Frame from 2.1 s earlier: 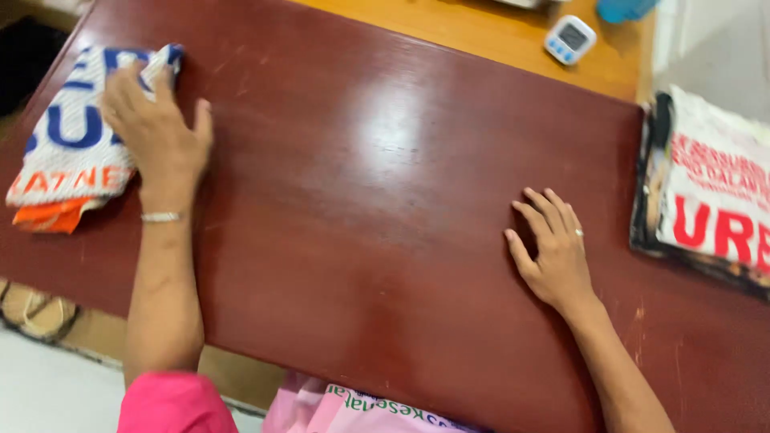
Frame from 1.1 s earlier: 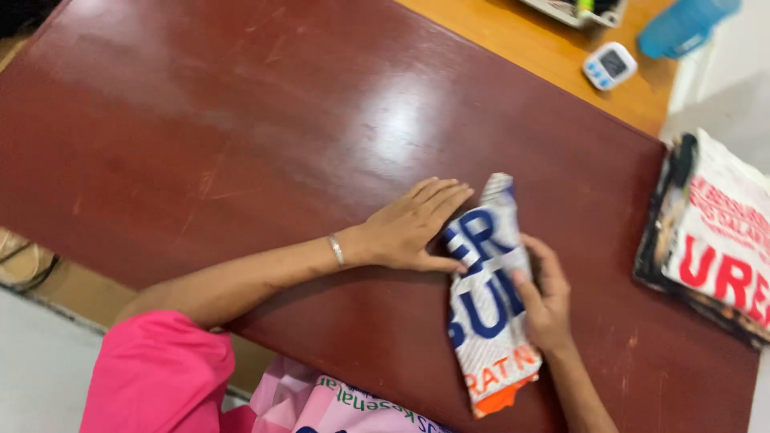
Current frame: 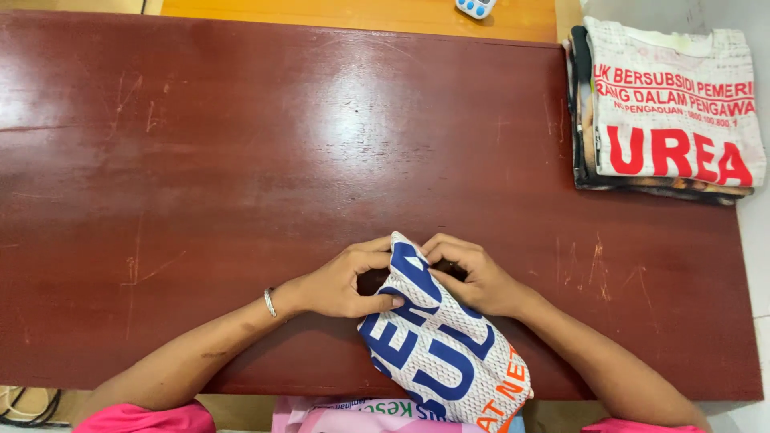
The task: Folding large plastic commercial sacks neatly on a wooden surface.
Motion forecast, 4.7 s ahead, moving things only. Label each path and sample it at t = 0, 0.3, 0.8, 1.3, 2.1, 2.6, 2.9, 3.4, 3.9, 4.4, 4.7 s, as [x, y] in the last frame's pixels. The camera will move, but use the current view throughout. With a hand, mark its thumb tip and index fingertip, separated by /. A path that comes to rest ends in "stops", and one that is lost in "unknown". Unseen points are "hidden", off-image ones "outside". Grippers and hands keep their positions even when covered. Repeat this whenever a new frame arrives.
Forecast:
white BULOG rice-sack shirt with blue and orange print: [440, 343] [441, 324] [423, 325] [393, 311] [403, 315] [350, 163] [331, 113] [362, 155] [354, 187] [358, 197] [356, 203]
left hand: [399, 304]/[418, 281] [397, 299]/[413, 280] [361, 298]/[401, 284] [358, 238]/[391, 239] [357, 236]/[390, 231] [245, 146]/[240, 142] [181, 153]/[190, 144] [226, 198]/[239, 185] [250, 238]/[270, 233] [258, 183]/[259, 175] [198, 162]/[172, 152]
right hand: [429, 274]/[422, 269] [450, 245]/[446, 245] [443, 256]/[434, 249] [447, 254]/[441, 242] [456, 334]/[425, 305] [551, 165]/[539, 129] [548, 178]/[564, 144] [487, 237]/[472, 199] [524, 232]/[521, 230] [477, 242]/[478, 232] [592, 189]/[587, 192]

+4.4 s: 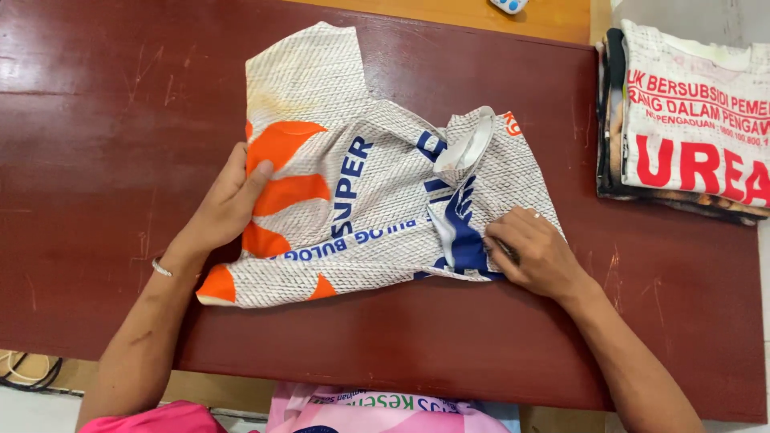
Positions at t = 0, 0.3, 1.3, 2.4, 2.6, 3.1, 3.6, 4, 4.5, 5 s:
white BULOG rice-sack shirt with blue and orange print: [379, 192] [376, 199] [363, 201] [372, 178] [382, 153] [376, 156] [367, 208] [363, 235] [358, 181] [359, 122]
left hand: [272, 171]/[273, 161] [211, 145]/[185, 133] [328, 249]/[328, 235] [295, 73]/[283, 36] [293, 43]/[276, 6] [300, 273]/[307, 218] [199, 303]/[209, 282] [301, 156]/[272, 105] [314, 50]/[279, 6] [286, 8]/outside
right hand: [490, 244]/[492, 233] [612, 197]/[606, 199] [513, 216]/[520, 206] [580, 93]/[594, 92] [611, 84]/[635, 62] [564, 276]/[565, 244] [580, 344]/[577, 327] [515, 213]/[526, 169] [503, 122]/[528, 80] [498, 60]/[519, 20]

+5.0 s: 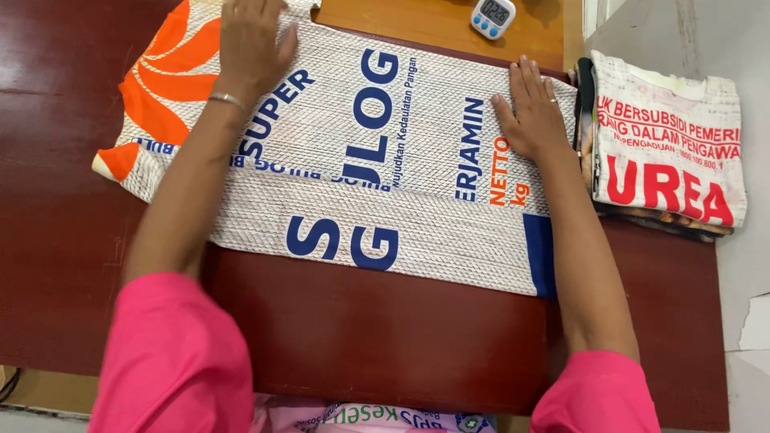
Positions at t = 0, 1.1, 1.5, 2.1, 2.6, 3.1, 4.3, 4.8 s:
white BULOG rice-sack shirt with blue and orange print: [355, 150] [358, 206] [358, 218] [353, 193] [353, 196] [353, 196] [352, 206] [348, 216]
left hand: [287, 36]/[278, 18] [174, 349]/[187, 314] [295, 180]/[273, 123] [290, 62]/[264, 25] [409, 146]/[409, 106] [419, 154]/[424, 118] [446, 390]/[482, 351] [344, 123]/[328, 80]
right hand: [496, 99]/[516, 62] [586, 363]/[574, 344] [506, 218]/[520, 177] [503, 108]/[531, 78] [485, 114]/[500, 83] [480, 117]/[493, 84] [495, 121]/[524, 90] [508, 111]/[535, 87]

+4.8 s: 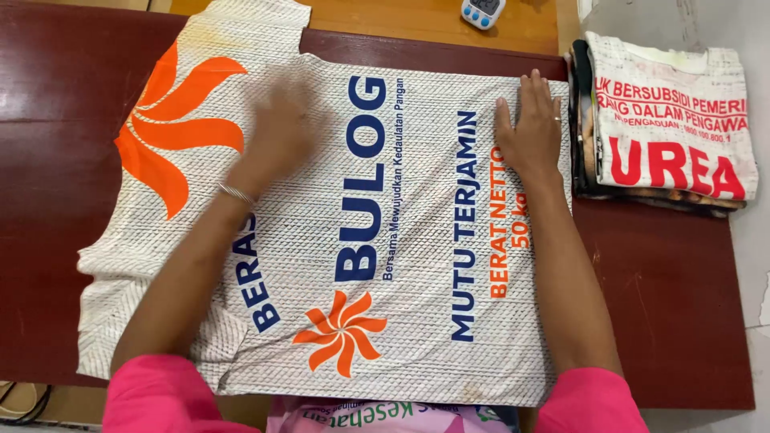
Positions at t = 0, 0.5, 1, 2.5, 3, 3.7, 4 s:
left hand: [335, 127]/[317, 86] [258, 79]/[230, 42] [260, 82]/[232, 46] [560, 430]/[551, 410] [288, 391]/[284, 363] [265, 363]/[278, 304] [239, 395]/[213, 362]

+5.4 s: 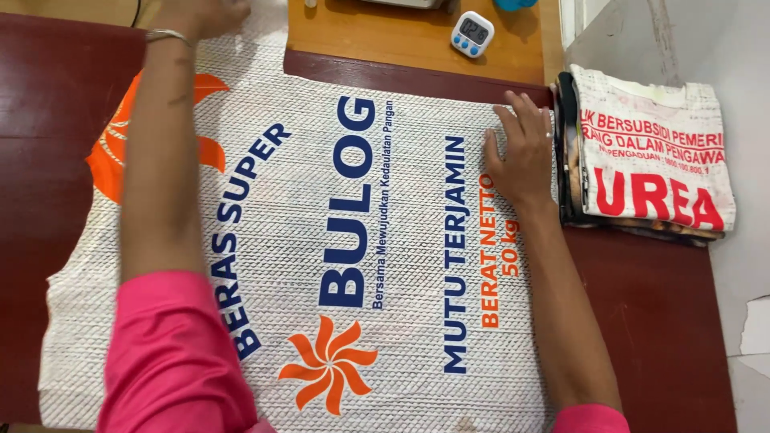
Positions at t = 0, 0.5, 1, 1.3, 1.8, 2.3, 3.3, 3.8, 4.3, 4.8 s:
right hand: [486, 133]/[495, 109] [298, 140]/[293, 100] [258, 129]/[260, 122] [260, 124]/[262, 116] [263, 124]/[261, 120] [262, 122]/[266, 116] [266, 132]/[270, 129] [266, 134]/[273, 131] [268, 134]/[276, 128] [272, 133]/[277, 123]

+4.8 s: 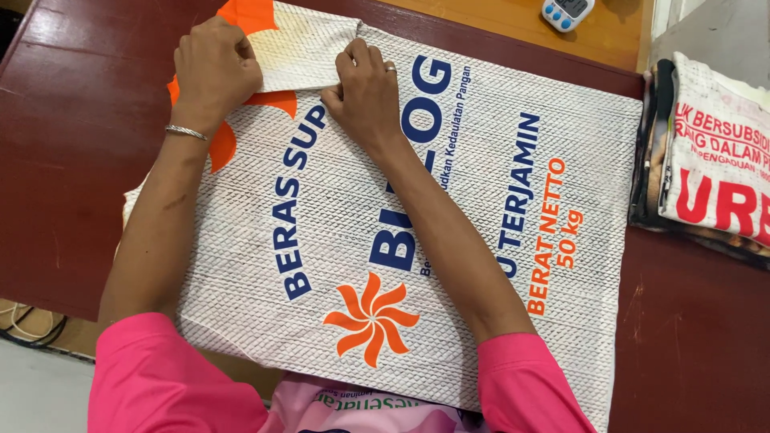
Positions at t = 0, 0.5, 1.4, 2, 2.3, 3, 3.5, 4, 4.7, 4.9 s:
left hand: [238, 58]/[240, 62] [240, 64]/[240, 64] [328, 58]/[346, 19] [348, 53]/[349, 17] [327, 40]/outside [338, 48]/[339, 11] [344, 51]/[335, 4] [343, 53]/[339, 6] [342, 52]/[351, 14] [344, 53]/[352, 14]
right hand: [335, 88]/[343, 77] [339, 86]/[346, 76] [337, 70]/[355, 29] [348, 72]/[350, 24] [345, 71]/[351, 32] [345, 71]/[351, 31] [345, 70]/[349, 33] [345, 71]/[349, 33] [345, 71]/[351, 29] [346, 71]/[354, 28]

